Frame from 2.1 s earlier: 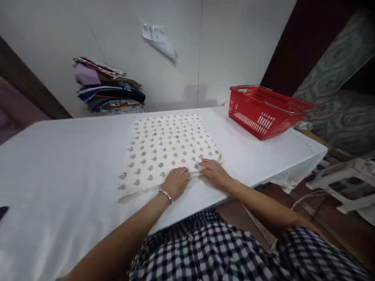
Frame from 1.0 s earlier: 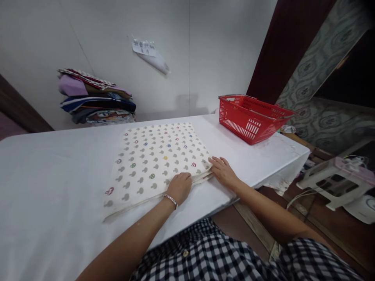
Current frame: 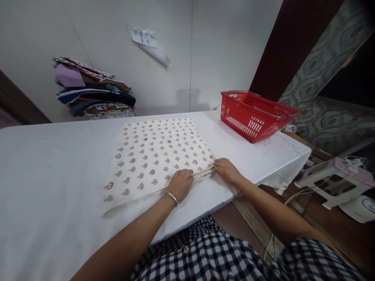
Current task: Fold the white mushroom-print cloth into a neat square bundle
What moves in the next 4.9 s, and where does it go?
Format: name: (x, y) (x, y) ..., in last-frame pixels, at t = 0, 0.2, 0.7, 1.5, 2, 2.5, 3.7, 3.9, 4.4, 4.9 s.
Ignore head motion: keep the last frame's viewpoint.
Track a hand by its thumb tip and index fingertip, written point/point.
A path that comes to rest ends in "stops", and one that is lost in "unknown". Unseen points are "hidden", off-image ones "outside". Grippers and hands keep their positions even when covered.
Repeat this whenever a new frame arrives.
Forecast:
left hand: (191, 179)/(192, 182) (191, 179)/(192, 182) (193, 178)/(196, 180) (181, 159)/(178, 152) (177, 155)/(169, 148) (200, 183)/(198, 179) (202, 176)/(202, 176) (201, 174)/(201, 176) (204, 178)/(202, 181) (203, 179)/(202, 182)
right hand: (215, 170)/(212, 171) (215, 170)/(213, 171) (215, 170)/(214, 172) (216, 171)/(213, 173) (217, 172)/(213, 174) (217, 173)/(214, 174) (217, 170)/(214, 172) (217, 170)/(214, 173) (212, 176)/(209, 176) (194, 158)/(190, 159)

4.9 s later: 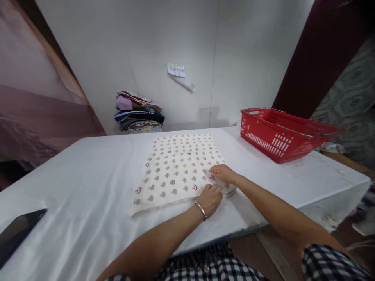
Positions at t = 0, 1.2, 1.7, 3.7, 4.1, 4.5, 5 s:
left hand: (220, 195)/(219, 198) (223, 203)/(219, 201) (223, 202)/(220, 202) unknown
right hand: (212, 173)/(207, 173) (185, 155)/(186, 151) unknown

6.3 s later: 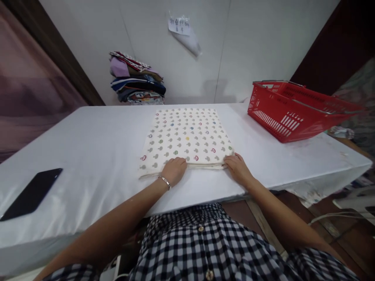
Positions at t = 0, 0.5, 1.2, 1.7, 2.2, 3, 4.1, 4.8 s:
left hand: (185, 166)/(186, 167) (191, 165)/(193, 166) (189, 167)/(191, 168) (155, 169)/(161, 167) (138, 177)/(147, 170) (135, 179)/(142, 174) (140, 174)/(137, 178) (137, 173)/(133, 172)
right hand: (227, 164)/(223, 163) (208, 166)/(204, 164) (203, 167)/(201, 168) (203, 167)/(201, 168) (199, 167)/(197, 168) (196, 168)/(193, 168) (196, 169)/(192, 170) (218, 164)/(213, 162)

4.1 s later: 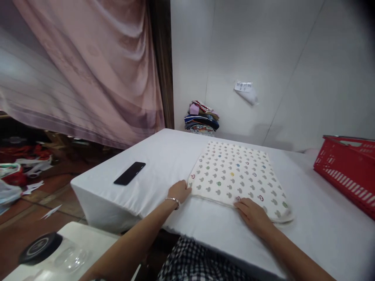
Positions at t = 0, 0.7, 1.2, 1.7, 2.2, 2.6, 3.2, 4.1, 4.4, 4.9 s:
left hand: (189, 189)/(186, 191) (187, 186)/(185, 184) (224, 191)/(222, 188) (277, 217)/(273, 216) (276, 213)/(271, 214) (280, 212)/(277, 215) (279, 212)/(277, 215) (281, 212)/(279, 216) (281, 212)/(279, 216) (280, 212)/(282, 209)
right hand: (240, 209)/(234, 208) (268, 215)/(261, 211) (284, 219)/(276, 214) (294, 216)/(288, 209) (287, 218)/(291, 227) (289, 218)/(293, 225) (288, 217)/(291, 224) (292, 217)/(293, 222) (286, 215)/(291, 224) (288, 216)/(291, 221)

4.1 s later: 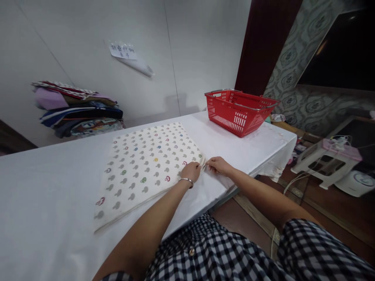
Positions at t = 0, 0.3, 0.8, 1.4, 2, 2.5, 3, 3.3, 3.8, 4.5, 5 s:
left hand: (200, 166)/(200, 169) (200, 166)/(200, 169) (199, 167)/(200, 163) (201, 168)/(203, 166) (201, 168)/(202, 166) (200, 167)/(201, 164) (203, 169)/(204, 167) (204, 170)/(205, 166) (196, 176)/(197, 172) (189, 178)/(194, 176) (192, 180)/(192, 180)
right hand: (206, 164)/(207, 167) (203, 165)/(207, 169) (204, 165)/(206, 168) (206, 165)/(209, 166) (206, 163)/(208, 166) (206, 166)/(208, 167) (206, 165)/(207, 166) (204, 161)/(205, 167) (207, 165)/(208, 168) (207, 165)/(209, 163) (207, 175)/(202, 175)

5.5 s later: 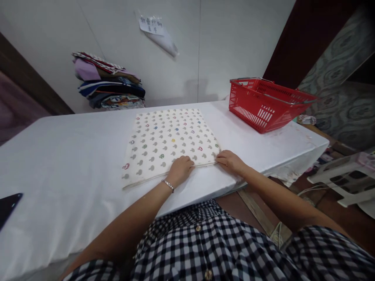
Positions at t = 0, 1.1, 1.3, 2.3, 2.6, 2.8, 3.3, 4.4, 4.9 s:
left hand: (193, 167)/(193, 168) (162, 174)/(163, 174) (162, 173)/(163, 174) (162, 174)/(164, 174) (161, 171)/(163, 173) (160, 171)/(162, 172) (163, 176)/(163, 174) (162, 174)/(164, 175) (162, 176)/(166, 177)
right hand: (218, 162)/(214, 163) (197, 168)/(195, 167) (190, 170)/(188, 169) (179, 171)/(179, 171) (178, 172)/(177, 170) (176, 173)/(173, 169) (176, 169)/(173, 169) stops

